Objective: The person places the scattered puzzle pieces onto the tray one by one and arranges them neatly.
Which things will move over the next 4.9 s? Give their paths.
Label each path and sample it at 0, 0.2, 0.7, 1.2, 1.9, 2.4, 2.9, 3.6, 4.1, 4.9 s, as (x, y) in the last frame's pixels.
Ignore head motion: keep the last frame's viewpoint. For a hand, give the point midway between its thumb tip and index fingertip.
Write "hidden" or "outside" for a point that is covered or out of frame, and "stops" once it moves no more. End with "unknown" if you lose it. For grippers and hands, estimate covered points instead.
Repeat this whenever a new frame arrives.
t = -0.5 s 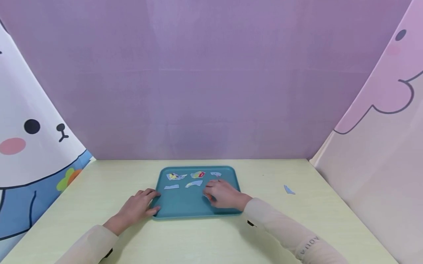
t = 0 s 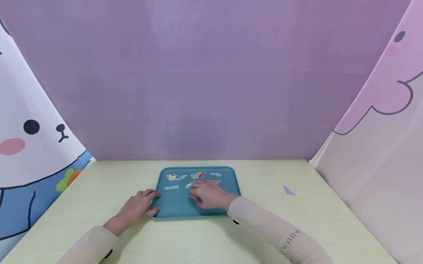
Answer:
right hand: (196, 201) (190, 201) (180, 201) (175, 201) (171, 201) (171, 201) (172, 201) (190, 200) (209, 199) (244, 192)

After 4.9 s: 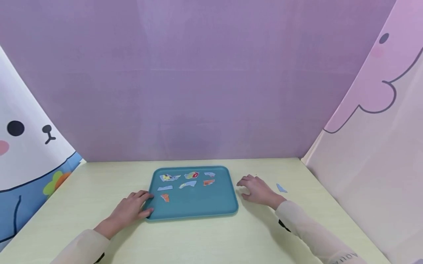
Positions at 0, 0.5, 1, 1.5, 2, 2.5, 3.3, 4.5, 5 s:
light blue triangular puzzle piece: (281, 188) (281, 188) (281, 188) (281, 187) (281, 187) (281, 188) (280, 187) (269, 186) (252, 188)
right hand: (238, 191) (260, 188) (276, 188) (280, 190) (279, 190) (279, 189) (278, 189) (268, 187) (251, 190)

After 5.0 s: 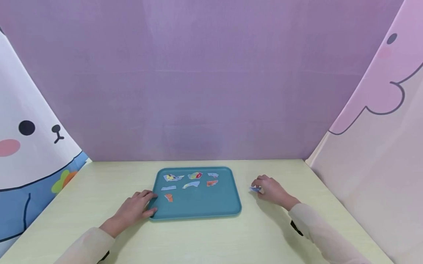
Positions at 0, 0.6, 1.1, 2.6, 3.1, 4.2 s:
light blue triangular puzzle piece: (255, 189) (236, 193) (221, 195) (190, 196) stops
right hand: (254, 191) (235, 195) (220, 196) (190, 197) (188, 198) (205, 192)

